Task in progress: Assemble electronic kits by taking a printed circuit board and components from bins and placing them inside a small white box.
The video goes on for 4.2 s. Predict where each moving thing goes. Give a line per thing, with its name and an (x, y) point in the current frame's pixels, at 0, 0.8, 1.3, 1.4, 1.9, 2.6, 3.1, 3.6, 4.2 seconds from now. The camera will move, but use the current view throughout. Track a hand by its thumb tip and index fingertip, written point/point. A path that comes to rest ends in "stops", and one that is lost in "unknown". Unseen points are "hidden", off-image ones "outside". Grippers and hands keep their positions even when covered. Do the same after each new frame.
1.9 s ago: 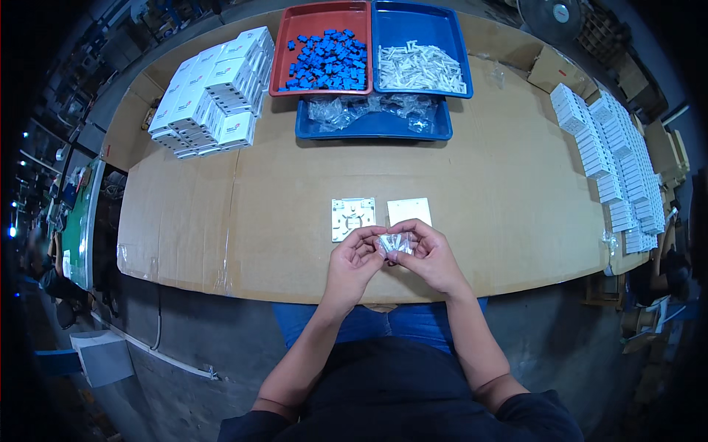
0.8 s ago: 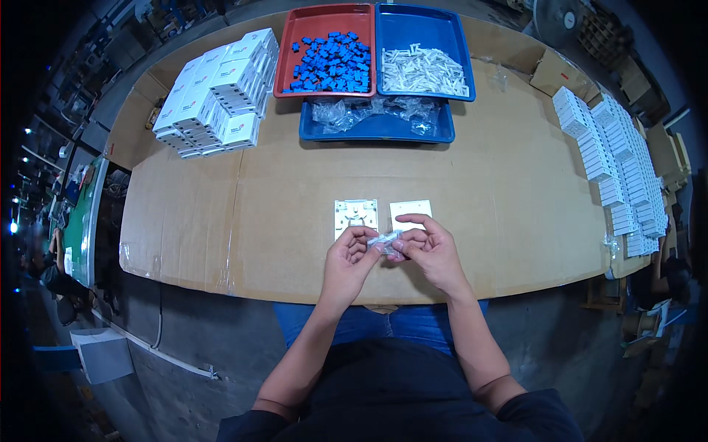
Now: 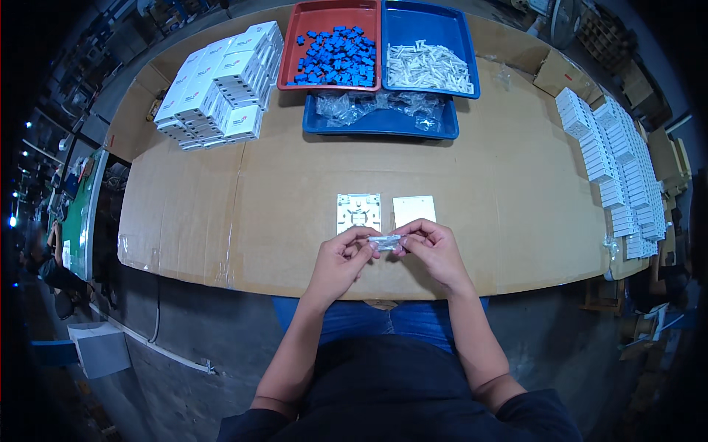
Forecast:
small clear bag of screws and anchors: (384, 242) (358, 218) stops
left hand: (371, 247)/(378, 238) (350, 220)/(350, 210) (350, 227)/(348, 219) (352, 232)/(351, 221) (357, 242)/(360, 226) (356, 243)/(355, 227) (361, 247)/(362, 230) (360, 244)/(346, 202) (363, 246)/(346, 204)
right hand: (402, 239)/(398, 235) (373, 224)/(372, 215) (374, 220)/(375, 215) (374, 221)/(376, 217) (381, 227)/(381, 223) (378, 229)/(382, 227) (381, 229)/(385, 225) (399, 198)/(399, 195) (360, 70)/(359, 64)

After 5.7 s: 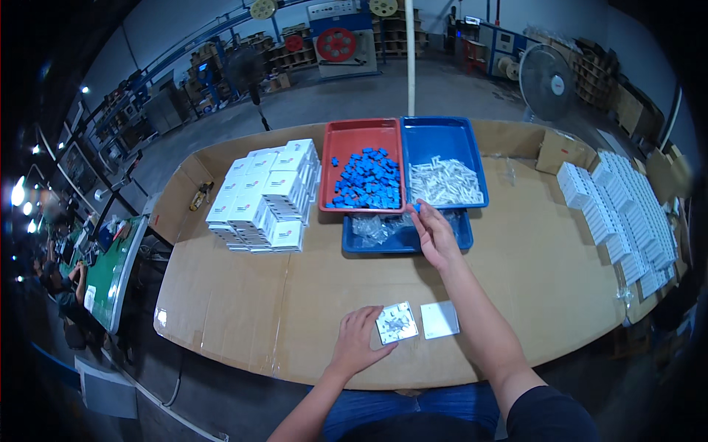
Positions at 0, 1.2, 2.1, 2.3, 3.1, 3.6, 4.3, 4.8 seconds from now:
small clear bag of screws and anchors: (395, 324) (395, 324) (395, 324) (395, 324) (393, 330) (402, 336) (372, 351) (406, 357)
white plastic box base: (396, 323) (400, 332) (393, 334) (396, 334) (395, 329) (405, 335) (370, 352) (405, 360)
white plastic box lid with logo: (439, 319) (439, 319) (439, 319) (439, 319) (442, 315) (449, 313) (478, 296) (468, 305)
small blue connector: hidden (405, 319) (388, 324) (386, 323) (413, 325) (421, 328) (387, 365) (420, 369)
left hand: (394, 343)/(380, 310) (393, 353)/(376, 313) (396, 352)/(381, 315) (393, 354)/(379, 317) (391, 352)/(382, 307) (402, 357)/(396, 311) (345, 340)/(378, 328) (384, 343)/(422, 343)
right hand: (426, 207)/(419, 201) (406, 327)/(407, 317) (393, 334)/(389, 322) (400, 333)/(395, 318) (458, 320)/(457, 317) (453, 319)/(460, 301) (503, 292)/(479, 271) (491, 296)/(465, 286)

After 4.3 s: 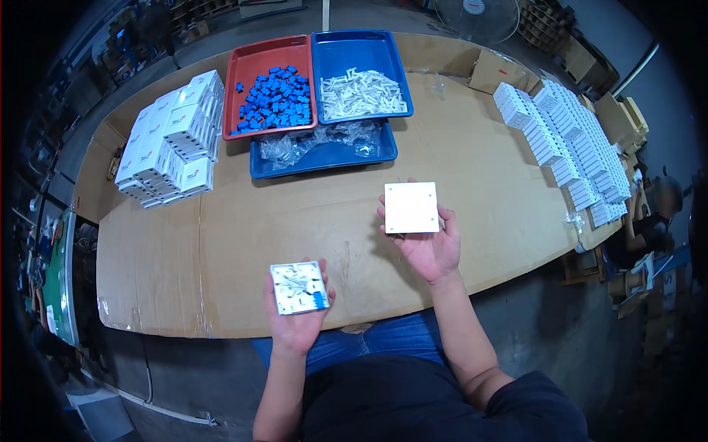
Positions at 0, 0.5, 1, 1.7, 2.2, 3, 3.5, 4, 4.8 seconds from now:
small clear bag of screws and anchors: (297, 285) (336, 288) (348, 288) (344, 292) (345, 289) (346, 287) (348, 283) (348, 285) hidden
white plastic box base: (299, 287) (339, 292) (350, 291) (349, 294) (347, 292) (348, 289) (350, 287) (350, 288) (356, 296)
white plastic box lid with logo: (412, 208) (401, 220) (365, 261) (348, 278) (349, 275) (346, 272) (346, 269) (347, 272) (355, 292)
small blue connector: (320, 299) (357, 301) (368, 301) (368, 302) (366, 300) (368, 298) (369, 295) (371, 295) hidden
left hand: (267, 277)/(303, 258) (312, 275)/(355, 270) (321, 275)/(363, 269) (320, 274)/(354, 266) (324, 268)/(355, 264) (325, 262)/(355, 259) (327, 259)/(356, 259) (325, 260)/(354, 257) (353, 282)/(356, 258)
right hand: (441, 204)/(411, 181) (428, 211)/(396, 200) (372, 251)/(351, 242) (348, 282)/(335, 266) (343, 274)/(331, 267) (344, 272)/(331, 263) (347, 267)/(334, 261) (351, 281)/(335, 263) (375, 292)/(368, 242)

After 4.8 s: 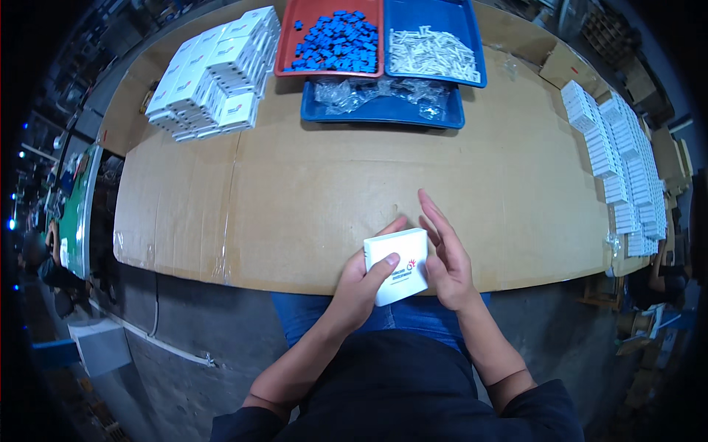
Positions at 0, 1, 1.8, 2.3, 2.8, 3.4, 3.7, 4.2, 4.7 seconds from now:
white plastic box base: (395, 269) (401, 250) (404, 277) (401, 276) (394, 271) (393, 264) (394, 271) (399, 265) (392, 269)
white plastic box lid with logo: (397, 265) (402, 241) (403, 265) (400, 268) (395, 264) (394, 256) (395, 264) (399, 255) (393, 263)
left hand: (397, 253)/(402, 227) (376, 251)/(357, 210) (402, 287)/(403, 256) (399, 285)/(402, 259) (393, 276)/(390, 255) (394, 272)/(390, 250) (394, 275)/(391, 259) (390, 272)/(383, 251) (383, 272)/(385, 252)
right hand: (420, 270)/(422, 213) (409, 267)/(417, 237) (416, 282)/(413, 254) (414, 284)/(411, 258) (407, 276)/(410, 248) (411, 268)/(414, 245) (410, 279)/(412, 258) (405, 273)/(409, 249) (404, 276)/(409, 246)

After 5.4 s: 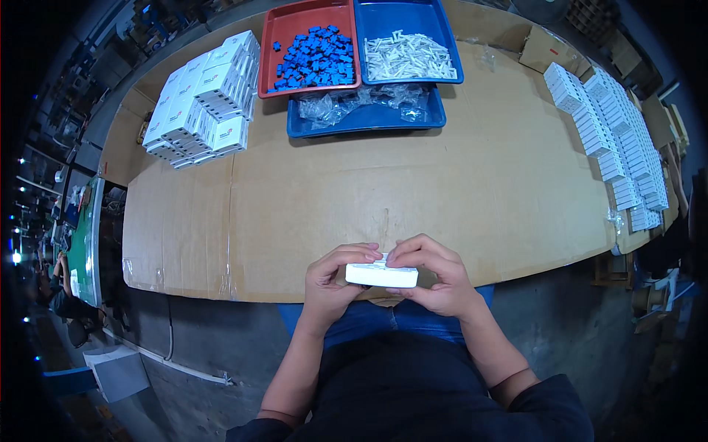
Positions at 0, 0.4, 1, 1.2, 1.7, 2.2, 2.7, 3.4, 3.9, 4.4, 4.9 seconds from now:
white plastic box base: (382, 281) (379, 282) (383, 269) (383, 258) (388, 257) (389, 263) (398, 234) (377, 248) (410, 264) (435, 267) (586, 152)
white plastic box lid with logo: (382, 273) (379, 274) (383, 262) (383, 251) (388, 249) (388, 250) (407, 232) (385, 241) (418, 265) (442, 269) (586, 147)
left hand: (373, 280)/(370, 260) (375, 275)/(370, 263) (378, 277)/(373, 255) (371, 268)/(360, 241) (387, 266)/(379, 242) (382, 267)/(375, 247) (410, 287)/(377, 222) (401, 280)/(361, 224) (410, 293)/(407, 254) (442, 289)/(450, 255) (478, 255)/(487, 240)
right hand: (399, 285)/(392, 262) (399, 282)/(391, 265) (396, 279)/(394, 258) (406, 271)/(410, 239) (403, 262)/(402, 240) (405, 261)/(405, 245) (427, 223)/(404, 224) (419, 242)/(406, 231) (400, 289)/(421, 239) (444, 271)/(446, 230) (580, 152)/(602, 146)

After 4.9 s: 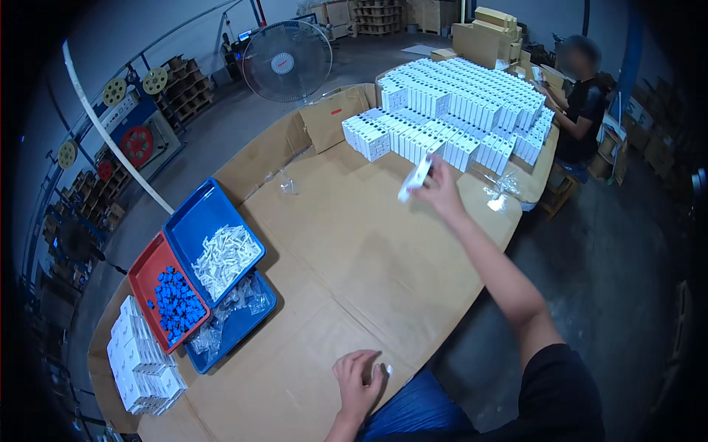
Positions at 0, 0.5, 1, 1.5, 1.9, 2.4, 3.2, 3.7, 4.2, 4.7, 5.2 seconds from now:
white plastic box base: (418, 180) (416, 103) (405, 98) (407, 98) hidden hidden hidden hidden hidden hidden hidden
white plastic box lid with logo: (414, 177) (414, 100) (404, 95) (406, 95) hidden hidden hidden hidden hidden hidden hidden
closed white plastic box with logo: (125, 313) (125, 313) (125, 313) (125, 313) (125, 313) (125, 313) (125, 313) (125, 313) (125, 313) (132, 315) (88, 317)
left hand: (380, 369)/(375, 355) (378, 367)/(374, 364) (381, 373)/(378, 367) (380, 371)/(378, 365) (383, 364)/(376, 357) (373, 358)/(370, 351) outside/(256, 440) (228, 440)/(219, 435) outside/(223, 435) stops
right hand: (409, 191)/(428, 156) (401, 109)/(423, 91) (394, 104)/(417, 88) (396, 112)/(406, 106) (401, 122)/(400, 115) (389, 312)/(386, 308) (363, 398)/(360, 390) (171, 337)/(165, 327) (133, 292)/(131, 281) (134, 298)/(141, 282) (108, 294)/(104, 284)

